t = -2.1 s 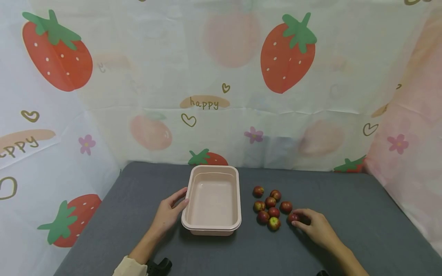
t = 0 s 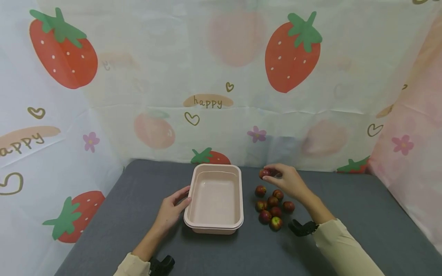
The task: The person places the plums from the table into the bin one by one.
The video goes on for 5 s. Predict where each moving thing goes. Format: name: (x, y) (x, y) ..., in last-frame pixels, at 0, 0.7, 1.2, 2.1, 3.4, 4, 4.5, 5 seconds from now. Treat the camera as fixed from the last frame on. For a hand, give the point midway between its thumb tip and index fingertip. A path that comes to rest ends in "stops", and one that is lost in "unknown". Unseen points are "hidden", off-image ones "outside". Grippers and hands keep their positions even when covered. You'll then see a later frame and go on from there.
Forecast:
dark red plum: (264, 174) (239, 168) (226, 172) (216, 180) (217, 182) (226, 185) stops
right hand: (258, 171) (234, 165) (222, 169) (212, 179) (212, 180) (219, 174) (254, 179) (277, 198)

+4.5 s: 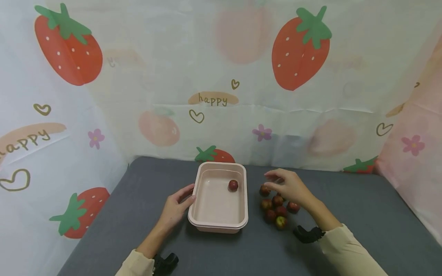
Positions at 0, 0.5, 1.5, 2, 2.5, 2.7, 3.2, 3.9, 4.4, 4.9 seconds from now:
red plum: (294, 207) (294, 207) (293, 206) (293, 206) (296, 205) (297, 200) (293, 182) (256, 167) (237, 167) (229, 172)
right hand: (259, 178) (282, 198) (284, 203) (284, 203) (288, 199) (289, 195) (286, 179) (249, 163) (232, 163) (225, 169)

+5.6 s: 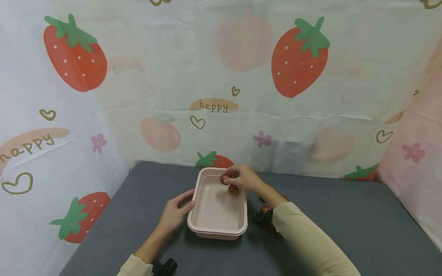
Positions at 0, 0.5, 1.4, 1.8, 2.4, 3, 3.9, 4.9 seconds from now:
right hand: (221, 176) (218, 179) (218, 180) (218, 180) (222, 173) (262, 178) (276, 193) (275, 196)

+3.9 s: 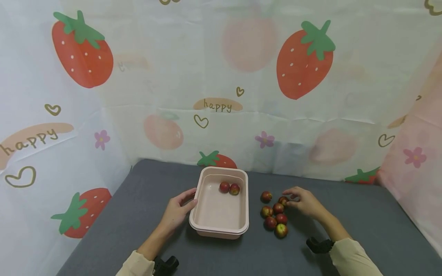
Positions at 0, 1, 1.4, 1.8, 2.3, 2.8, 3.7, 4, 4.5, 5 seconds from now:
red-orange plum: (283, 202) (283, 203) (283, 202) (283, 202) (283, 202) (284, 201) (284, 189) (281, 185) (271, 179) (263, 177)
right hand: (277, 194) (276, 197) (276, 196) (276, 196) (276, 196) (277, 196) (277, 185) (274, 180) (265, 176) (257, 173)

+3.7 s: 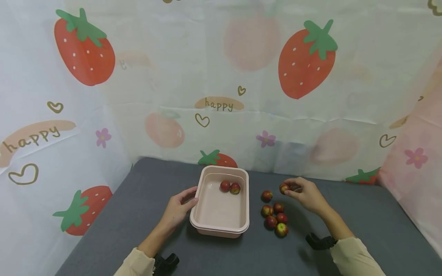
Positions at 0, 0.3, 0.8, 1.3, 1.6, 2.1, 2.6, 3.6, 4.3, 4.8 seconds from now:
red-orange plum: (285, 189) (282, 184) (272, 179) (263, 176) (258, 175) (248, 176) (242, 177) (230, 185) (225, 187) (225, 189)
right hand: (278, 184) (275, 180) (266, 175) (257, 173) (252, 172) (243, 172) (237, 174) (226, 181) (222, 184) (221, 186)

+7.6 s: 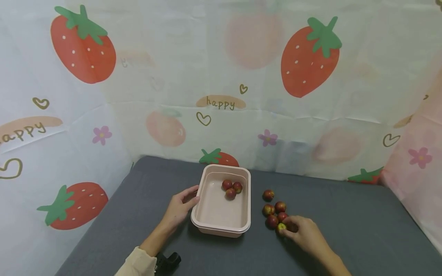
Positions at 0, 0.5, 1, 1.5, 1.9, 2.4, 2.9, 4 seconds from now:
yellow-green and red plum: (282, 228) (282, 229) (282, 229) (282, 231) (284, 230) (286, 228) (285, 218) (277, 199)
right hand: (274, 222) (274, 223) (273, 224) (274, 225) (275, 224) (277, 221) (277, 212) (270, 194)

